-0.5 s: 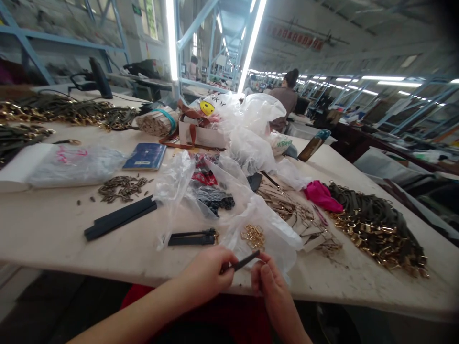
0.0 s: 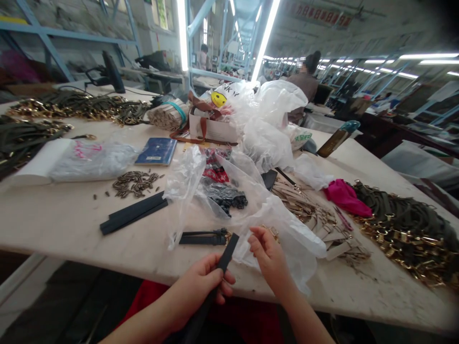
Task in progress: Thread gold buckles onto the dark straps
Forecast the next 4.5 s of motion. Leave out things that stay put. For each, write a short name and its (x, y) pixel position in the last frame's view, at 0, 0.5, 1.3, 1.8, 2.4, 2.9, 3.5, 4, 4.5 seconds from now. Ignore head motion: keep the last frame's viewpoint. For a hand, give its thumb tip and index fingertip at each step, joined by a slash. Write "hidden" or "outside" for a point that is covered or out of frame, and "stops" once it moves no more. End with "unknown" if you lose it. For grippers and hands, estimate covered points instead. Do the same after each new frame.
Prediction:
dark leather strap: (213, 290) (206, 286) (198, 295) outside (228, 325) (209, 286) (211, 289) (215, 287) (222, 289)
small dark keeper loop: hidden (238, 209) (237, 228) hidden hidden (218, 283) (239, 272) (230, 278) (222, 292)
left hand: (227, 275)/(232, 269) (215, 268)/(222, 250) (197, 273)/(199, 251) outside outside/(259, 342) (218, 290)/(227, 268) (213, 297)/(210, 318) (213, 295)/(210, 315) (221, 296)/(224, 272)
right hand: (251, 240)/(249, 232) (240, 212)/(238, 212) (233, 232)/(238, 230) (230, 290)/(219, 285) (234, 280)/(227, 279) (223, 283)/(225, 275) (244, 271)/(241, 259) (234, 282)/(232, 271) (224, 301)/(224, 292)

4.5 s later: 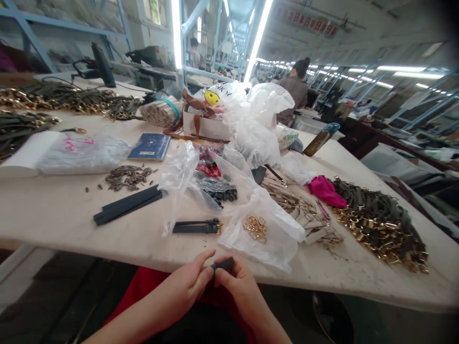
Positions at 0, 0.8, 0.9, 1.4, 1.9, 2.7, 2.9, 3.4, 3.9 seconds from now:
dark leather strap: (214, 268) (211, 263) (209, 259) (204, 258) (195, 261) (213, 269) (212, 269) (210, 268) (201, 254)
gold buckle: hidden hidden (239, 226) (217, 268) (226, 248) (215, 270) (213, 271) (209, 266) hidden
left hand: (212, 269)/(215, 253) (216, 261)/(211, 274) (214, 255)/(212, 269) (215, 259)/(208, 270) (206, 261)/(205, 273) (216, 274)/(210, 279) (215, 277)/(209, 279) (216, 274)/(203, 277) (208, 256)/(213, 256)
right hand: (215, 273)/(215, 268) (250, 225)/(244, 226) (244, 229)/(236, 226) (217, 265)/(212, 264) (226, 250)/(226, 243) (223, 261)/(218, 272) (225, 263)/(219, 271) (217, 265)/(219, 268) (231, 203)/(230, 201)

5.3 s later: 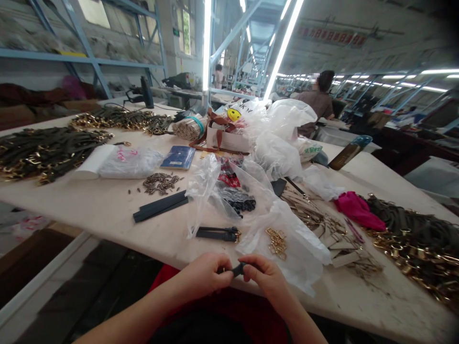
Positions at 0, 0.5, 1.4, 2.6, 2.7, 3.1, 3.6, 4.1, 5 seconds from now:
dark leather strap: (226, 271) (224, 273) (222, 275) (231, 294) (230, 296) (230, 296) (230, 296) (232, 287) (229, 255)
small dark keeper loop: (240, 269) (233, 272) (231, 279) hidden hidden hidden hidden hidden hidden
left hand: (230, 275)/(230, 285) (226, 276)/(228, 285) (229, 276)/(224, 265) (232, 310)/(239, 297) (233, 309)/(239, 298) (229, 300)/(222, 316) (229, 303)/(224, 317) (231, 293)/(228, 303) (227, 261)/(224, 271)
right hand: (244, 267)/(240, 264) (236, 270)/(230, 268) (233, 280)/(231, 274) (238, 293)/(236, 293) (239, 297)/(235, 299) (237, 297)/(235, 297) (239, 297)/(235, 298) (240, 287)/(233, 274) (242, 254)/(236, 244)

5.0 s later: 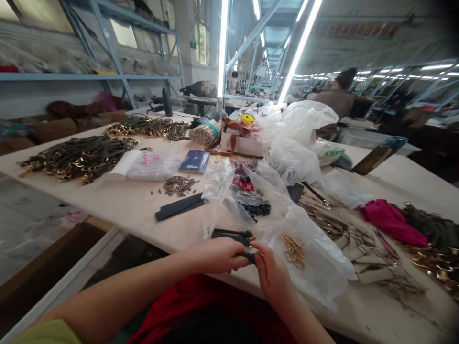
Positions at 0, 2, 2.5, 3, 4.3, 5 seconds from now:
bunch of buckled dark straps: (232, 236) (53, 281) hidden hidden hidden hidden
dark leather strap: hidden hidden hidden (181, 202) (238, 258) (245, 254)
small dark keeper loop: hidden hidden hidden hidden (255, 218) (265, 229)
left hand: (243, 262)/(240, 271) (60, 262)/(63, 266) (141, 206)/(145, 203) (187, 201)/(187, 201) (245, 248)/(252, 238) (253, 249)/(254, 255)

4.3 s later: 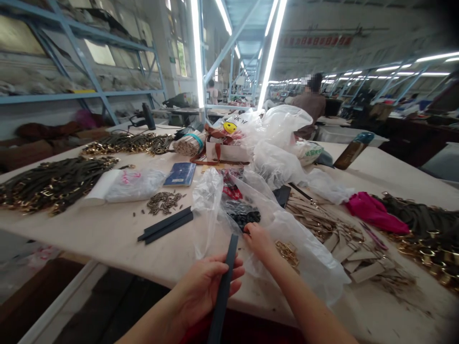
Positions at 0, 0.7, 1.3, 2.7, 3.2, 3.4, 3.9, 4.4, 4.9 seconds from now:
dark leather strap: (225, 285) (233, 277) (230, 279) (228, 261) (222, 267) (223, 271) (231, 284) (236, 286) (235, 290)
small dark keeper loop: (245, 230) (252, 244) (247, 261) hidden hidden hidden hidden hidden hidden
gold buckle: hidden hidden hidden (250, 259) (239, 269) (238, 276) (240, 280) (237, 284) (236, 289)
left hand: (232, 271)/(239, 258) (240, 271)/(243, 277) (237, 278)/(239, 290) (239, 263)/(239, 269) (234, 266)/(233, 274) (237, 271)/(232, 281) (236, 286)/(237, 297) (241, 291)/(238, 302) (241, 295)/(234, 302)
right hand: (244, 234)/(243, 233) (251, 245)/(251, 245) (250, 263)/(250, 256) (250, 256)/(250, 261) (237, 280)/(236, 289) (239, 286)/(238, 279) (246, 278)/(247, 273) (243, 283)/(241, 290) (244, 288)/(242, 291)

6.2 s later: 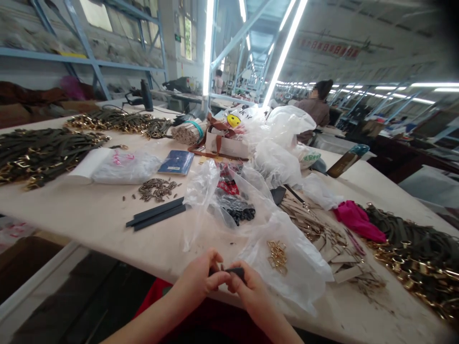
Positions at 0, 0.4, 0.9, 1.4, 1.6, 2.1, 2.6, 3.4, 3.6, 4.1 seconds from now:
dark leather strap: (221, 272) (215, 257) (216, 244) (223, 266) (220, 273) (207, 283) (220, 286) (226, 308) (230, 311) (216, 256)
small dark keeper loop: hidden (242, 214) (236, 238) (233, 262) (233, 271) (233, 277) (232, 284) hidden hidden hidden
left hand: (227, 276)/(225, 268) (224, 255)/(224, 260) (225, 243)/(223, 250) (229, 269)/(229, 276) (227, 281)/(236, 269) (225, 287)/(227, 268) (230, 298)/(232, 289) (228, 324)/(236, 310) (231, 324)/(238, 316) (211, 259)/(209, 254)
right hand: (230, 273)/(228, 280) (243, 215)/(242, 215) (237, 235)/(240, 240) (235, 265)/(234, 260) (237, 267)/(236, 264) (235, 284)/(226, 281) (238, 277)/(245, 278) (235, 314)/(231, 314) (239, 314)/(233, 313) (230, 257)/(230, 255)

